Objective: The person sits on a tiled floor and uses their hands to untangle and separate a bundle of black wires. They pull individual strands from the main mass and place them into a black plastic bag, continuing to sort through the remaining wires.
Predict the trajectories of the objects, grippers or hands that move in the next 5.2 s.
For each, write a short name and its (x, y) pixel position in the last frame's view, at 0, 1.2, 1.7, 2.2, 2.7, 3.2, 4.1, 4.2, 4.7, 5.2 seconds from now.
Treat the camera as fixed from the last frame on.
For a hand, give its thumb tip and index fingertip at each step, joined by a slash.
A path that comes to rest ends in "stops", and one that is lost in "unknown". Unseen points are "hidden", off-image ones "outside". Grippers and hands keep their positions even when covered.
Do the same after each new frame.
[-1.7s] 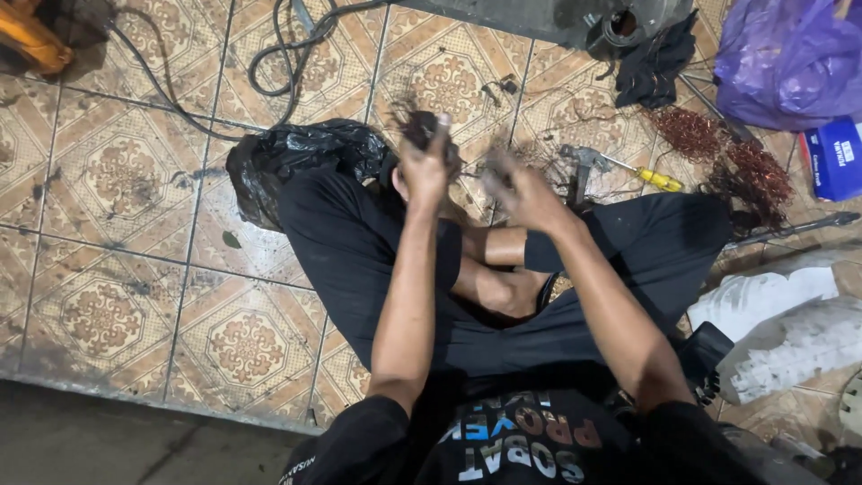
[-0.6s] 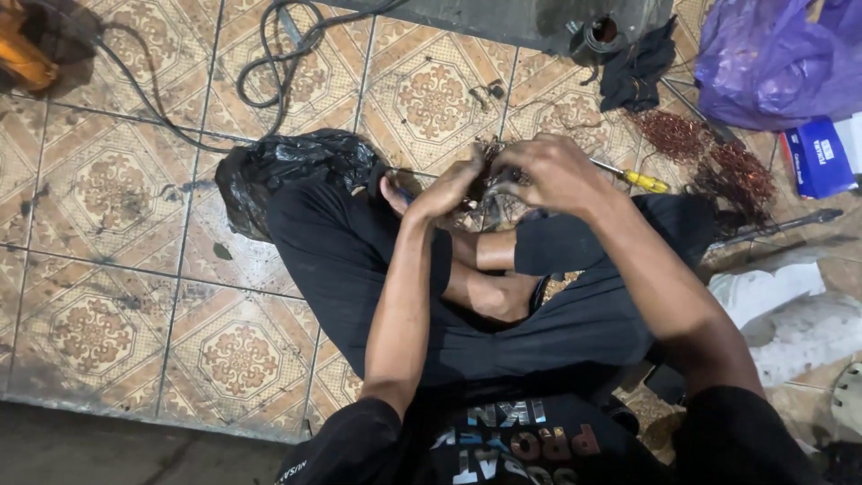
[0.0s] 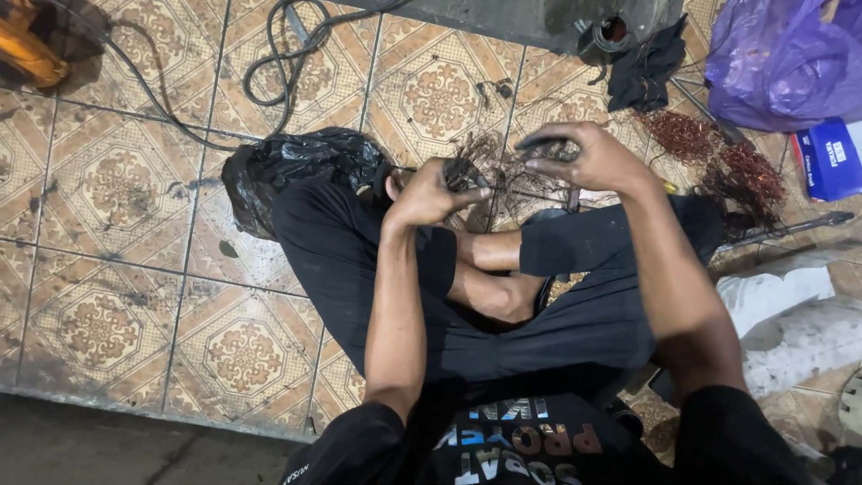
tangled bundle of dark wires: (471, 171) (418, 137) (474, 155) (468, 153) (490, 159) (467, 160) (417, 155) (412, 159) (361, 160) (279, 179)
left hand: (484, 204)/(471, 199) (440, 139)/(434, 140) (500, 152)/(471, 187) (478, 149)/(485, 182) (475, 140)/(487, 193) (453, 142)/(463, 196) (409, 122)/(426, 152) (392, 126)/(411, 164) (330, 143)/(364, 172) (237, 183)/(285, 200)
right hand: (532, 165)/(530, 153) (576, 204)/(568, 199) (608, 75)/(618, 60) (507, 135)/(515, 130) (502, 137)/(507, 124) (583, 143)/(619, 128) (458, 194)/(478, 164) (461, 203)/(474, 179) (502, 173)/(508, 165) (645, 113)/(647, 129)

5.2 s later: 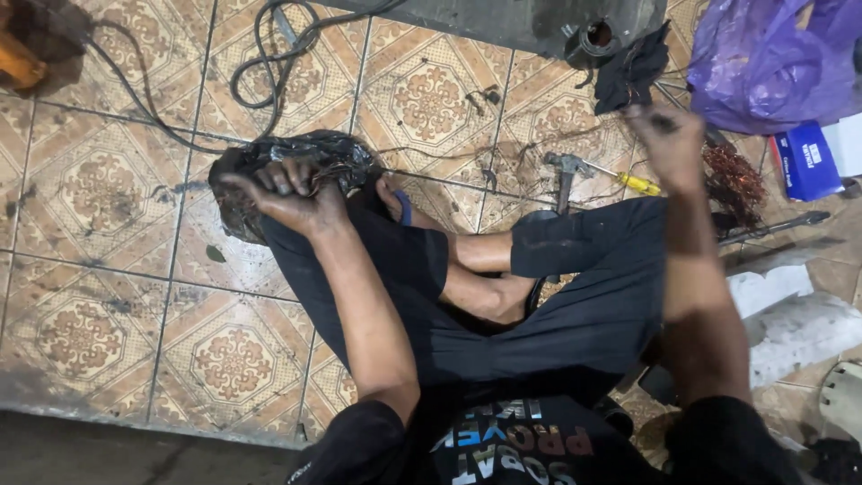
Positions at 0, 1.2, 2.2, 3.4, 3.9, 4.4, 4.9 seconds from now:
tangled bundle of dark wires: (269, 175) (306, 147) (444, 167) (438, 144) (388, 100) (191, 90) (252, 81)
left hand: (226, 179)/(275, 196) (291, 132)/(338, 159) (478, 183)/(469, 175) (475, 159)/(455, 174) (417, 87)/(413, 114) (185, 57)/(196, 71) (289, 43)/(246, 57)
right hand: (632, 112)/(634, 128) (465, 152)/(447, 136) (563, 152)/(591, 136) (577, 144)/(588, 135) (547, 152)/(553, 146) (690, 151)/(698, 146) (725, 138)/(702, 139)

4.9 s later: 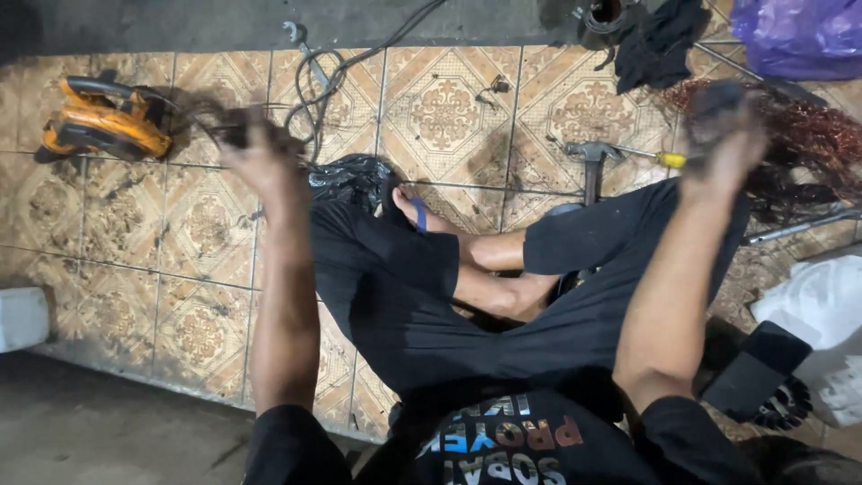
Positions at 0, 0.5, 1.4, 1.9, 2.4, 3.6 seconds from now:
tangled bundle of dark wires: (240, 131) (355, 113) (465, 143) (410, 125) (247, 80) (215, 104)
left hand: (254, 99)/(240, 114) (389, 103)/(391, 130) (495, 152)/(485, 162) (431, 91)/(443, 125) (195, 62)/(250, 105) (181, 76)/(241, 117)
right hand: (753, 93)/(724, 99) (640, 143)/(659, 162) (495, 148)/(488, 149) (517, 155)/(525, 123) (500, 161)/(506, 151) (559, 136)/(541, 142)

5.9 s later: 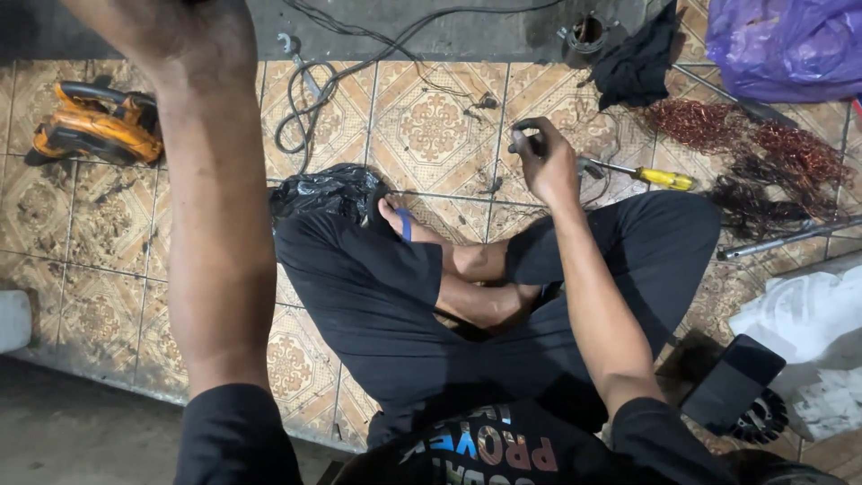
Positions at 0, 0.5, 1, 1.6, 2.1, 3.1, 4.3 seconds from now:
tangled bundle of dark wires: hidden hidden hidden (245, 37) (358, 97) (470, 156) hidden
right hand: (513, 139)/(516, 127) (591, 107)/(584, 109) (664, 113)/(672, 93) (481, 159)/(467, 154) (526, 129)/(525, 130) (566, 113)/(556, 115) (606, 122)/(604, 119)

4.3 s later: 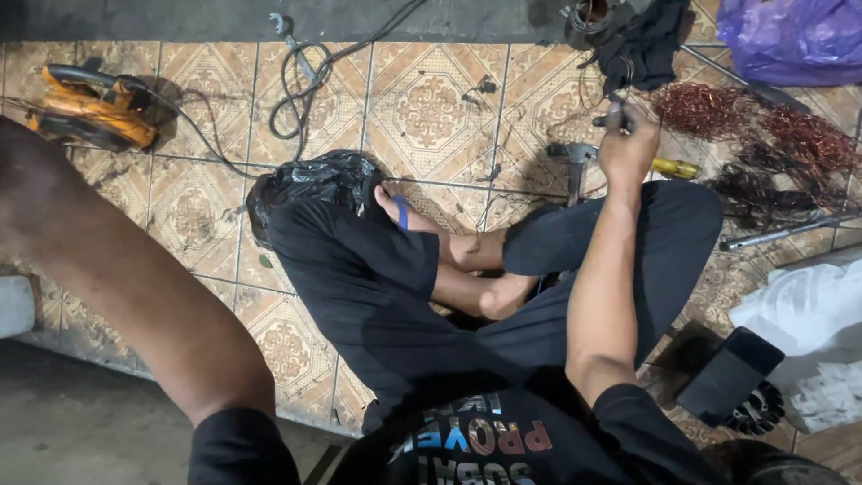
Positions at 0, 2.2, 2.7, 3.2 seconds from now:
right hand: (616, 106)/(613, 102) (525, 149)/(514, 145) (642, 115)/(634, 108) (689, 111)/(755, 58)

